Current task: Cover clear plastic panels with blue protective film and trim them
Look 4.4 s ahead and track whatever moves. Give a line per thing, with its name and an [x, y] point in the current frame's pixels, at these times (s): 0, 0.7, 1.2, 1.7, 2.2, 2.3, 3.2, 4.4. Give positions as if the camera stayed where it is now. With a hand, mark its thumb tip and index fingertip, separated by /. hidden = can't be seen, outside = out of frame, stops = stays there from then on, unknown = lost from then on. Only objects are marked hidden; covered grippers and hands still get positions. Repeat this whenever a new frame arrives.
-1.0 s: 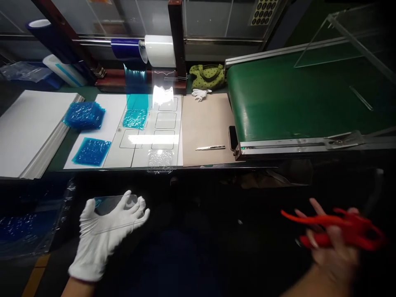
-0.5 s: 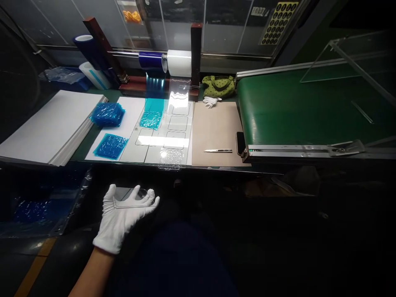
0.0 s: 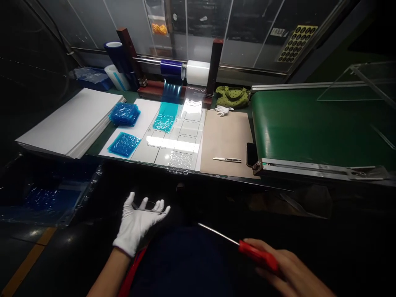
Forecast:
red air blow gun: hidden [209, 232] [267, 218] [266, 197] hidden hidden hidden hidden
clear plastic panel: [147, 205] [156, 210] [151, 202] [188, 188] [203, 187] [205, 185] [235, 143] [183, 146]
left hand: [136, 193]/[146, 197] [146, 199]/[152, 200] [151, 196]/[156, 191] [192, 200]/[182, 172] [209, 189]/[198, 169] [211, 182]/[202, 167] [189, 105]/[216, 106] unknown

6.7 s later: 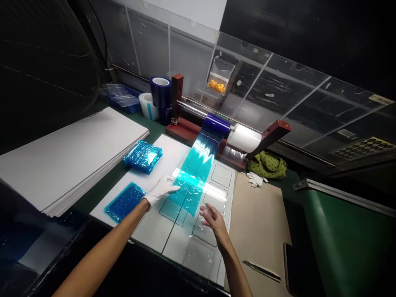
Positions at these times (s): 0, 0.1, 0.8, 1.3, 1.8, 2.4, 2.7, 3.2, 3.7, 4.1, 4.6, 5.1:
clear panel with film backing: [199, 258] [199, 258] [199, 258] [199, 258] [199, 258] [199, 258] [199, 258] [199, 258] [202, 268] [200, 274] [189, 189] [188, 185]
panel covered in blue film: [186, 192] [186, 199] [164, 241] [167, 237] stops
blue protective film strip: [199, 160] [200, 164] [188, 184] [193, 176] stops
slim metal knife: [262, 270] [262, 270] [262, 270] [257, 267] [222, 252] [215, 244] [228, 255] [253, 282] [222, 259] [218, 248] [226, 252] [218, 254]
right hand: [206, 212]/[204, 207] [193, 211]/[192, 210] [183, 283]/[186, 266] [260, 271]/[259, 268] [223, 252]/[217, 250] [209, 243]/[205, 245] [226, 254]/[223, 258] [254, 283]/[249, 281] [221, 257]/[217, 259] [215, 244]/[212, 245] [226, 254]/[222, 247] [217, 254]/[212, 251]

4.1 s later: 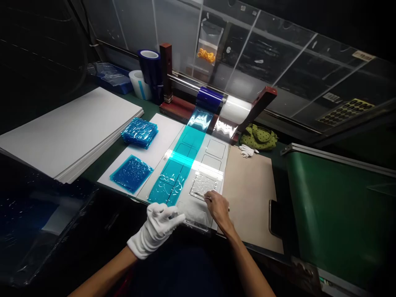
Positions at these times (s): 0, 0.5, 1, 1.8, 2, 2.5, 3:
clear panel with film backing: [194, 213] [183, 156] [184, 156] [177, 168] stops
slim metal knife: [210, 200] [215, 198] [208, 195] [174, 170] [173, 173] [199, 189] [184, 202]
left hand: [174, 214]/[184, 215] [180, 155]/[175, 155] [180, 151]/[175, 149] [160, 184]/[158, 177] [159, 184]/[157, 177] [158, 184]/[154, 177] [159, 204]/[164, 211]
right hand: [208, 197]/[205, 199] [216, 201]/[214, 199] [209, 202]/[205, 202] [167, 172]/[164, 173] [168, 174]/[165, 174] [194, 189]/[188, 189] [183, 202]/[180, 203]

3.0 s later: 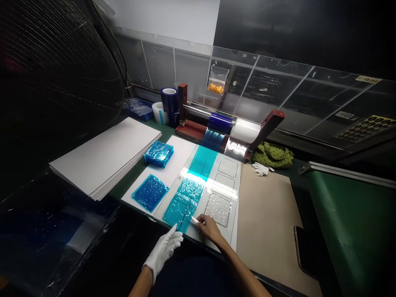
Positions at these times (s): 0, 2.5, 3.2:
panel covered in blue film: [178, 214] [126, 175] [143, 181]
slim metal knife: [201, 224] hidden [227, 224]
thin stack of blue-covered panels: [150, 192] [132, 179] [144, 188]
left hand: [176, 224]/[180, 232] [121, 194]/[118, 177] [137, 185]/[142, 179]

